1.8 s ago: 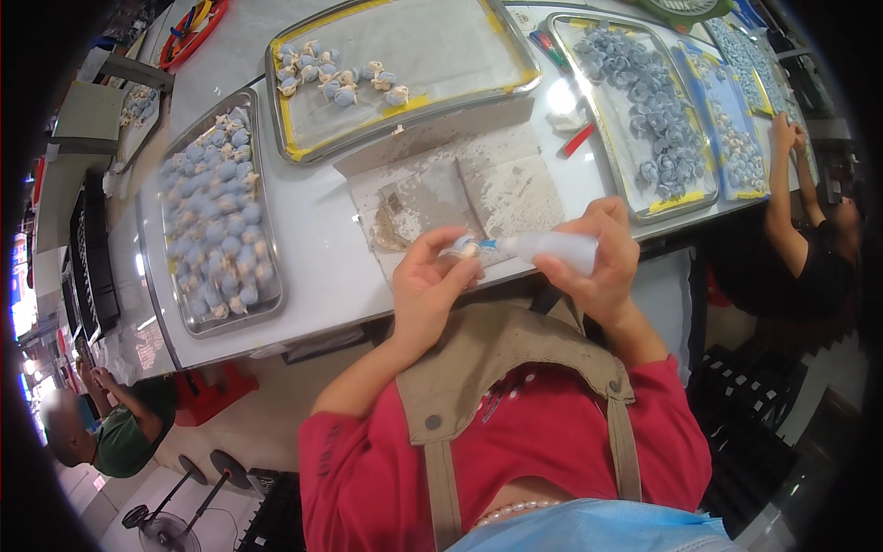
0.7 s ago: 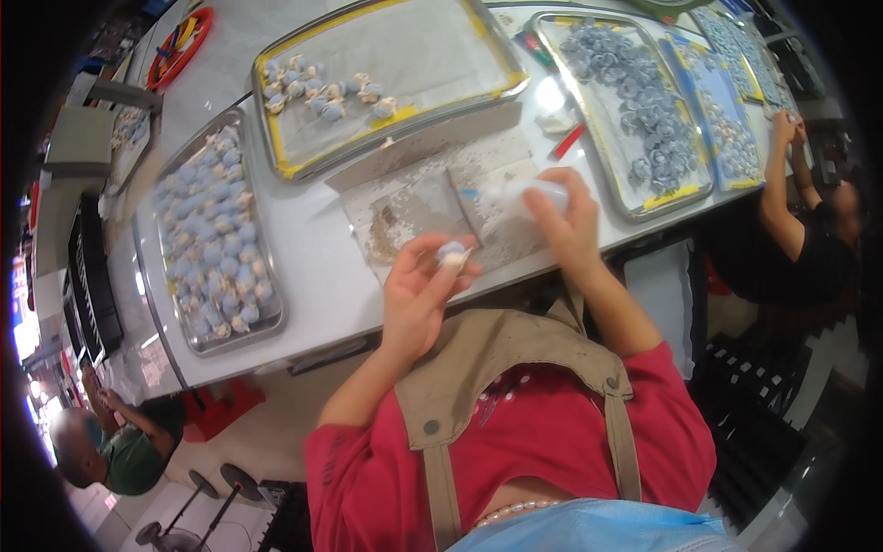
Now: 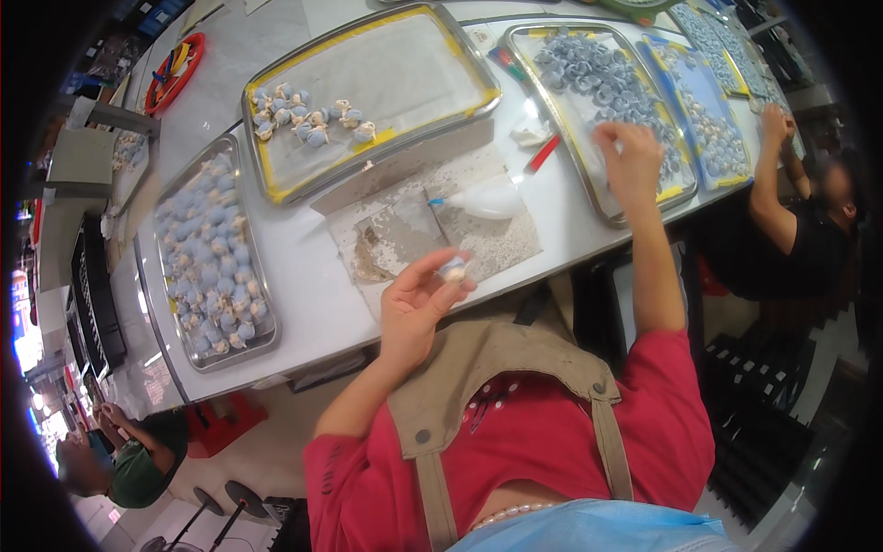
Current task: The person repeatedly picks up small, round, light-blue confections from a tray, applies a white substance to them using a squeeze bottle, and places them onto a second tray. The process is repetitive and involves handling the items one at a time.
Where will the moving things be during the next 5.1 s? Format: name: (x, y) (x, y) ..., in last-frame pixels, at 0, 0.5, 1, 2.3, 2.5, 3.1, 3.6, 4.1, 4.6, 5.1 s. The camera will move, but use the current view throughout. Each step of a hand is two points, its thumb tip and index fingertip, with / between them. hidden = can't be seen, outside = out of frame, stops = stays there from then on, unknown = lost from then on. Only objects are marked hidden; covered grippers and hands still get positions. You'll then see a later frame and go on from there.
white squeeze bottle with blue tip: (486, 203) (486, 203) (486, 203) (486, 203) (486, 203) (486, 203) (486, 203) (526, 240) (517, 281) (524, 275)
small blue and cream figurine: (453, 272) (454, 269) (453, 270) (471, 301) (459, 290) hidden hidden hidden hidden hidden
small blue and cream figurine: (316, 137) (316, 137) (316, 137) (316, 137) (316, 137) (316, 137) (371, 196) (439, 271) (437, 279) (436, 279)
small light-blue shell piece: hidden (461, 272) (455, 269) (470, 304) (458, 291) hidden hidden hidden hidden hidden
left hand: (457, 291)/(448, 248) (458, 288)/(449, 246) (461, 285)/(453, 247) (462, 315)/(466, 288) (455, 304)/(454, 275) (274, 170)/(271, 156) (323, 164)/(314, 141) (440, 284)/(433, 249) (449, 292)/(438, 260) (444, 290)/(436, 261)
right hand: (595, 139)/(597, 137) (477, 274)/(469, 272) (478, 283)/(469, 270) (471, 314)/(452, 275) (462, 307)/(446, 270) (510, 212)/(508, 196) (502, 208)/(510, 178) (522, 246)/(535, 221) (504, 289)/(527, 262) (510, 282)/(532, 259)

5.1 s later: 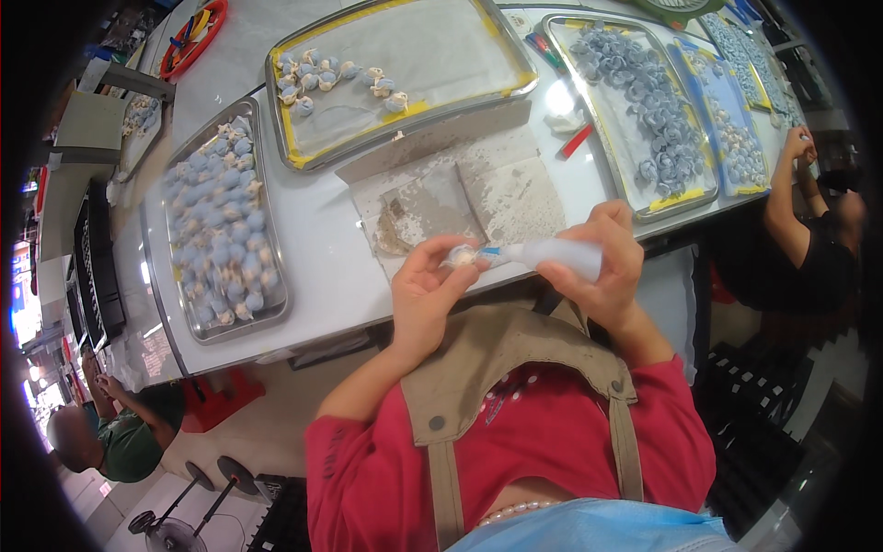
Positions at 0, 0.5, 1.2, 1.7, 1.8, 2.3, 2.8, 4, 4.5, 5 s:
white squeeze bottle with blue tip: (559, 258) (559, 249) (526, 181) stops
small blue and cream figurine: (462, 257) (460, 254) (469, 266) (484, 268) (484, 268) (482, 270) (495, 250) (497, 261) (503, 286) (480, 287)
small light-blue shell piece: hidden hidden hidden hidden hidden hidden (565, 230) (498, 263) (501, 289) (481, 287)
small light-blue shell piece: hidden hidden (653, 184) (638, 154) (639, 152) (622, 152) stops
left hand: (470, 269)/(464, 239) (463, 265)/(457, 238) (464, 285)/(465, 245) (479, 284)/(478, 246) (478, 283)/(479, 248) (478, 282)/(479, 248) (494, 268)/(492, 227) (497, 275)/(499, 236) (498, 300)/(509, 272) (475, 300)/(478, 270)
right hand: (541, 265)/(565, 243) (544, 255)/(565, 233) (631, 175)/(639, 167) (646, 159)/(647, 149) (642, 158)/(643, 142) (635, 158)/(637, 139) (568, 245)/(564, 209) (510, 271)/(509, 231) (506, 303)/(488, 259) (483, 298)/(470, 258)

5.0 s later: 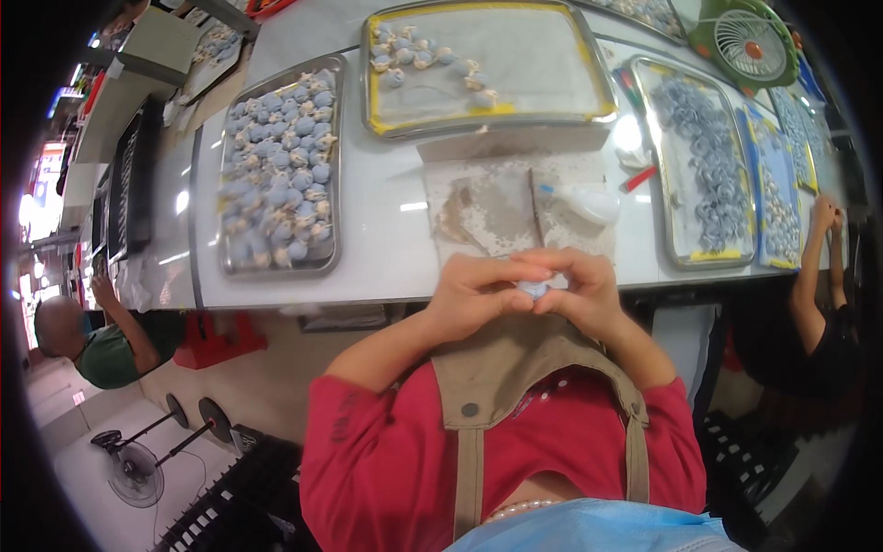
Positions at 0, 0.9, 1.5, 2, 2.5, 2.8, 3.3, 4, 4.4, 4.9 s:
white squeeze bottle with blue tip: (589, 204) (589, 204) (618, 223) (620, 279) (613, 279) (620, 276) (623, 265) (584, 203) stops
small blue and cream figurine: (395, 77) (400, 74) (529, 253) (527, 261) (528, 263) (528, 261) (523, 257) (529, 262) (541, 261) (542, 263)
small light-blue shell piece: (676, 197) (676, 197) (676, 197) (676, 197) (676, 197) (676, 197) (676, 197) (674, 207) (673, 213) (543, 269)
left hand: (526, 299)/(535, 272) (420, 76)/(419, 58) (533, 267)/(537, 238) (534, 278)/(535, 240) (536, 281)/(536, 243) (534, 274)/(535, 242) (526, 269)/(527, 239) (524, 273)/(533, 241) (544, 277)/(547, 242) (545, 285)/(548, 242)
right hand: (533, 299)/(531, 259) (612, 207)/(625, 183) (611, 235)/(624, 221) (599, 285)/(628, 267) (592, 283)/(621, 267) (599, 280)/(626, 266) (607, 267)/(628, 253) (681, 215)/(683, 206) (669, 215)/(670, 210) (562, 275)/(556, 267)

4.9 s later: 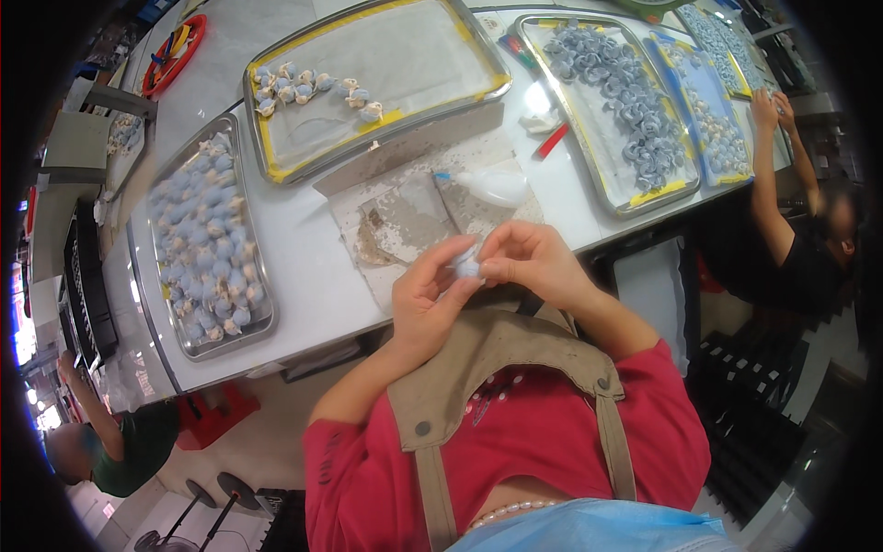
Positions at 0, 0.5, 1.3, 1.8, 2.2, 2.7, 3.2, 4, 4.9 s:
white squeeze bottle with blue tip: (494, 186) (494, 186) (494, 186) (494, 186) (494, 186) (494, 186) (494, 186) (494, 186) (537, 224)
small blue and cream figurine: (465, 262) (462, 262) (461, 266) (469, 269) (470, 276) (482, 286) (460, 280) hidden hidden
small blue and cream figurine: (370, 112) (370, 112) (370, 112) (370, 112) (370, 112) (370, 112) (370, 112) hidden (452, 256)
small light-blue shell piece: (469, 266) (463, 262) (466, 265) (476, 269) (476, 276) (492, 284) (440, 291) hidden hidden
left hand: (474, 283)/(465, 239) (475, 280)/(463, 235) (470, 280)/(468, 246) (470, 287)/(469, 245) (467, 298)/(471, 257) (481, 302)/(485, 273) (448, 297)/(453, 266) (382, 106)/(380, 95) (455, 269)/(451, 239)
right hand: (488, 268)/(481, 261) (489, 276)/(483, 262) (484, 275)/(483, 257) (485, 273)/(476, 222) (479, 296)/(455, 245) (489, 300)/(472, 263) (465, 286)/(450, 256) (526, 184)/(529, 162) (536, 227)/(544, 207)

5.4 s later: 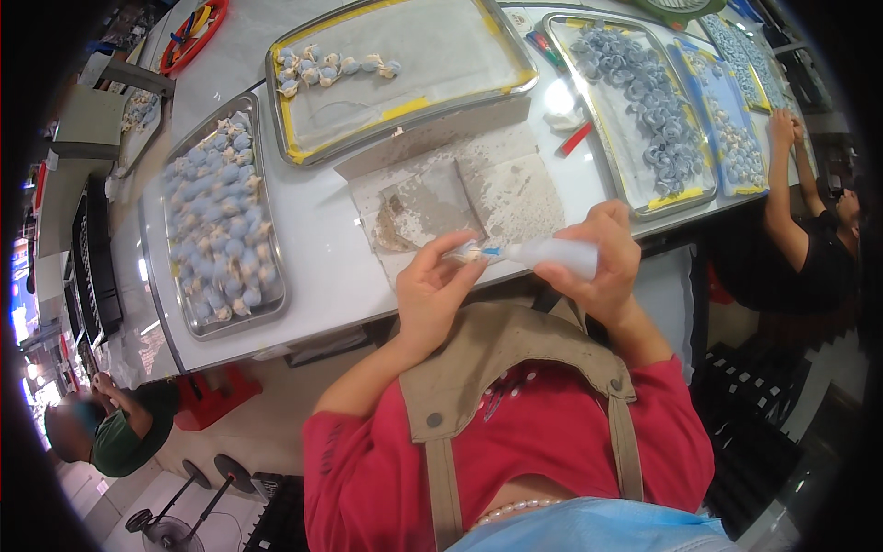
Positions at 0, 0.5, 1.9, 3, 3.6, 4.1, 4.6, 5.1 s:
white squeeze bottle with blue tip: (555, 257) (558, 253) (524, 177) stops
small blue and cream figurine: (468, 253) (469, 253) (476, 264) (483, 238) (488, 249) (497, 260) (500, 284) (491, 269)
small light-blue shell piece: hidden hidden (660, 172) (486, 236) (490, 247) (499, 261) (501, 285) (492, 270)
left hand: (477, 268)/(469, 236) (475, 266)/(469, 236) (472, 276)/(473, 241) (486, 250)/(483, 218) (489, 260)/(488, 231) (498, 280)/(505, 241) (498, 296)/(508, 268) (498, 291)/(499, 248)
right hand: (538, 265)/(566, 239) (539, 260)/(568, 238) (645, 162)/(647, 158) (501, 257)/(503, 241) (515, 258)/(515, 252) (508, 277)/(489, 230) (505, 299)/(499, 262) (508, 283)/(483, 236)

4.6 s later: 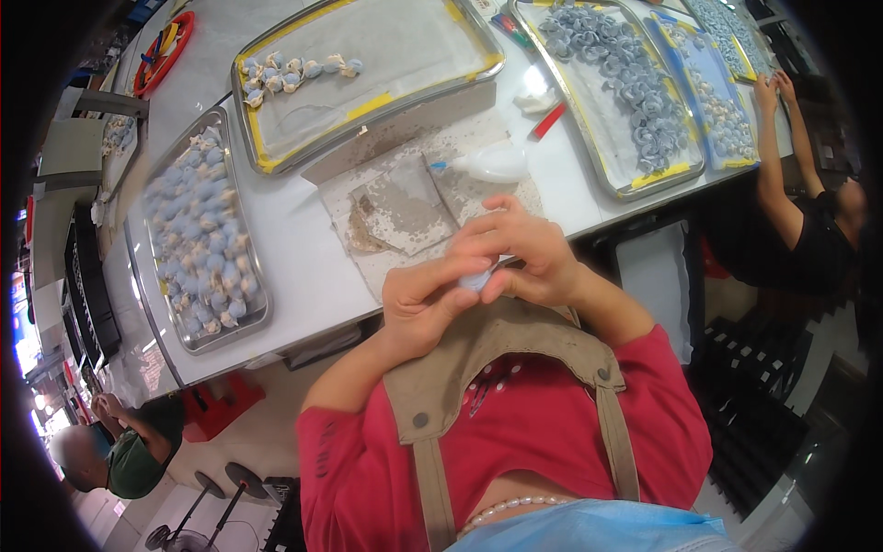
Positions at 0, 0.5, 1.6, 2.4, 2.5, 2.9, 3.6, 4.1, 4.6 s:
white squeeze bottle with blue tip: (493, 164) (493, 164) (493, 164) (505, 174) (523, 182) (537, 243) (530, 244) (526, 239) (495, 178)
small blue and cream figurine: (475, 279) (466, 263) hidden hidden hidden hidden hidden hidden hidden
small blue and cream figurine: (291, 81) (291, 81) hidden (437, 239) (446, 239) (440, 248) (441, 248) (439, 246) (432, 269)
small light-blue shell piece: (475, 280) (464, 265) hidden hidden hidden hidden hidden hidden hidden
left hand: (472, 292)/(481, 262) (472, 286)/(470, 242) (272, 109)/(268, 96) (431, 244)/(425, 216) (446, 248)/(439, 219) (451, 262)/(438, 232) (449, 260)/(436, 230) (446, 259)/(433, 229) (413, 282)/(425, 242)
right hand: (479, 294)/(470, 256) (482, 277)/(452, 231) (522, 163)/(525, 136) (507, 192)/(520, 165) (520, 197)/(530, 174) (520, 253)/(548, 222) (513, 252)/(541, 223) (509, 248)/(536, 221) (499, 176)/(509, 162)

